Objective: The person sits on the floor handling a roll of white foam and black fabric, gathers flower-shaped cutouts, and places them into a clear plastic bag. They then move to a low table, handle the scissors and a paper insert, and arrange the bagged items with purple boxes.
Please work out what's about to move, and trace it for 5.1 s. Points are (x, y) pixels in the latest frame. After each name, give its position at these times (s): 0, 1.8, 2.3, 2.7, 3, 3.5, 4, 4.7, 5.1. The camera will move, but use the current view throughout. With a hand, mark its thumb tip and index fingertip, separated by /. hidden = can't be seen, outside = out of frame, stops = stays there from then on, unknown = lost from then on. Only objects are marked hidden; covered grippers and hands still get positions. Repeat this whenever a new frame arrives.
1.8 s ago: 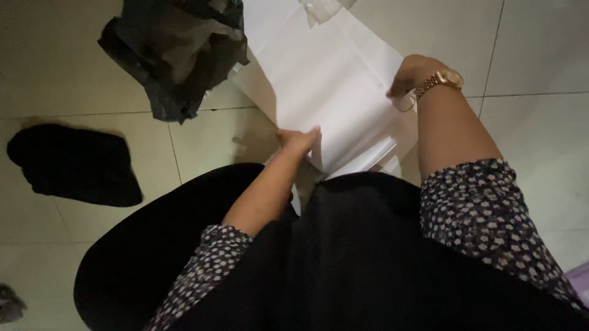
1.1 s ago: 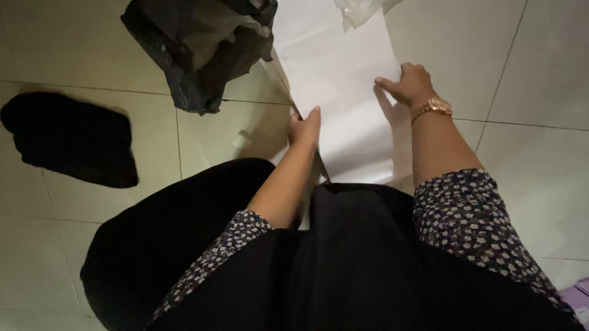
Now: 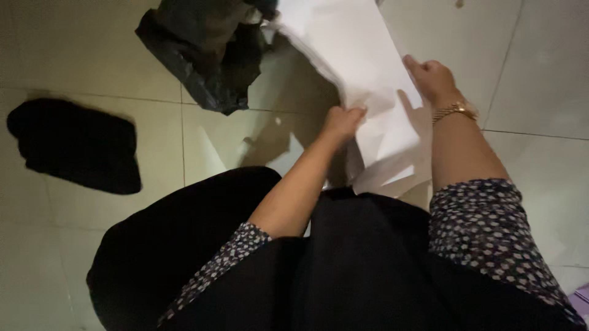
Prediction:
stack of white foam sheets: (368, 83) (484, 120) (379, 117) (369, 106) (379, 108) (372, 120) (370, 119) (355, 101) (364, 95)
left hand: (368, 104)/(360, 115) (444, 127)/(461, 48) (342, 108)/(332, 97) (330, 105)/(304, 93) (342, 74)/(322, 88) (358, 120)/(328, 97) (358, 122)/(330, 101) (361, 110)/(323, 102) (343, 85)/(312, 72)
right hand: (401, 57)/(415, 68) (494, 69)/(512, 43) unknown

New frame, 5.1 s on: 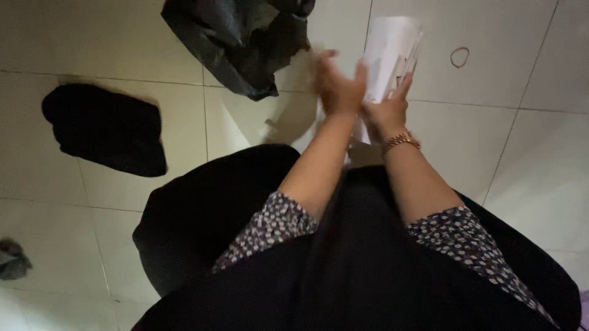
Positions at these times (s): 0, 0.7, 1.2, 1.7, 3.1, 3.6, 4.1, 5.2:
stack of white foam sheets: (387, 66) (335, 61) (292, 87) (304, 73) (328, 22) (308, 13) (342, 65) (336, 10)
black plastic bag: (239, 41) (231, 5) outside (335, 0) (380, 18) (328, 41) (353, 24) (341, 52)
left hand: (364, 54)/(331, 41) outside (245, 3)/outside outside (290, 54)/(288, 22) (277, 35)/(271, 13) (299, 71)/(313, 42) (288, 28)/(293, 6)
right hand: (359, 98)/(415, 68) (352, 86)/(342, 72) (316, 106)/(295, 93) (330, 92)/(316, 82) (340, 11)/(332, 39) (317, 25)/(301, 26) (312, 63)/(306, 47) outside

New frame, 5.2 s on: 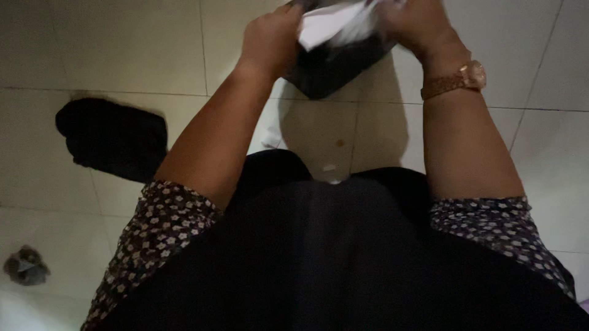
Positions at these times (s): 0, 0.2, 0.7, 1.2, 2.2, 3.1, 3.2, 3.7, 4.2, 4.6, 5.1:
stack of white foam sheets: (333, 23) (328, 15) (278, 15) (278, 8) hidden outside stops
black plastic bag: (339, 60) (321, 53) (328, 52) (303, 33) (284, 33) (282, 0) stops
white plastic bag of inserts: hidden hidden (338, 13) (357, 40) (384, 78) outside outside (390, 20) (378, 21) stops
left hand: (292, 40)/(295, 21) (296, 35)/(287, 7) (269, 56)/(249, 28) (228, 21)/(236, 19) outside outside outside (370, 23)/(360, 15) (353, 55)/(316, 59) (350, 55)/(308, 59) (341, 66)/(299, 65)
right hand: (375, 11)/(378, 1) (335, 59)/(342, 54) outside unknown

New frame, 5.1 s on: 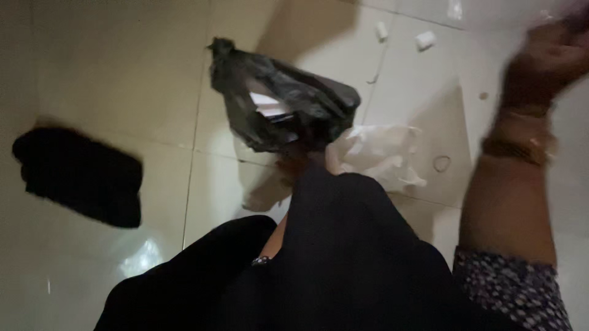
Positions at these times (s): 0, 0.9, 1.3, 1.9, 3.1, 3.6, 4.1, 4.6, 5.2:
black plastic bag: (283, 101) (300, 105) (297, 103) (186, 146) outside outside outside stops
white plastic bag of inserts: (377, 156) (376, 157) (380, 173) (515, 323) hidden hidden outside hidden hidden
clear zip bag with red seal: (515, 11) (376, 220) (372, 229) outside hidden outside outside hidden hidden
left hand: (330, 164)/(289, 152) (290, 87)/(272, 89) (302, 97)/(290, 85) (63, 210)/(68, 203) outside outside outside unknown
right hand: (530, 11)/outside (390, 158)/(398, 151) (398, 167)/(399, 160) (521, 282)/(501, 241) unknown

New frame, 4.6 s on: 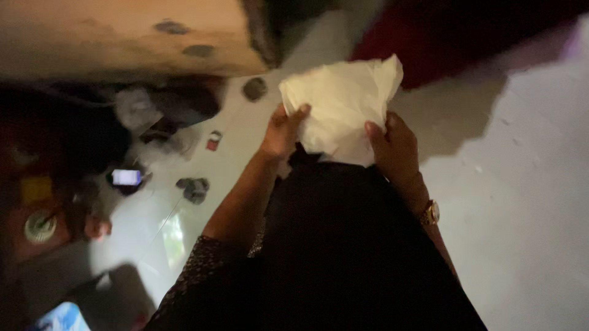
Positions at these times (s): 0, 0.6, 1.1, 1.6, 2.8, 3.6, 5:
white plastic bag of inserts: (341, 103) outside outside outside outside outside outside
clear zip bag with red seal: (354, 154) outside outside outside outside outside outside
left hand: (307, 108)/(310, 101) (546, 174)/(531, 148) outside outside outside outside outside
right hand: (370, 130)/(373, 126) outside outside outside outside outside outside

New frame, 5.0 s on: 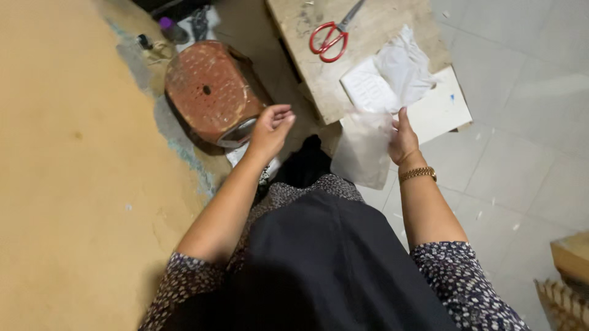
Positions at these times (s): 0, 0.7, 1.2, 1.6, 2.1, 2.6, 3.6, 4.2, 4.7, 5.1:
white plastic bag of inserts: (388, 75) (388, 75) (388, 75) (388, 75) (388, 75) (388, 75) (388, 75) (388, 75) (394, 106) (357, 116)
clear zip bag with red seal: (364, 149) (364, 87) (364, 91) (358, 66) (340, 28) (353, 13) outside (365, 0) (370, 4) (346, 9)
red-handled scissors: (336, 33) (336, 33) (340, 40) (329, 62) (329, 62) (326, 63) (343, 53) (353, 55) (349, 59) (349, 59)
left hand: (299, 118)/(294, 106) (351, 78)/(349, 76) (348, 18)/outside outside outside (318, 41)/(337, 17) (338, 31)/(353, 2) (333, 30)/(345, 20) (333, 30)/(342, 25) (331, 46)/(343, 32)
right hand: (404, 103)/(387, 116) (399, 75)/(403, 69) (391, 105)/(392, 96) (385, 90)/(387, 83) (367, 37)/(380, 38) (320, 60)/(345, 52) (333, 55)/(349, 48) (354, 52)/(368, 52) (366, 86)/(372, 85) (329, 131)/(336, 129)

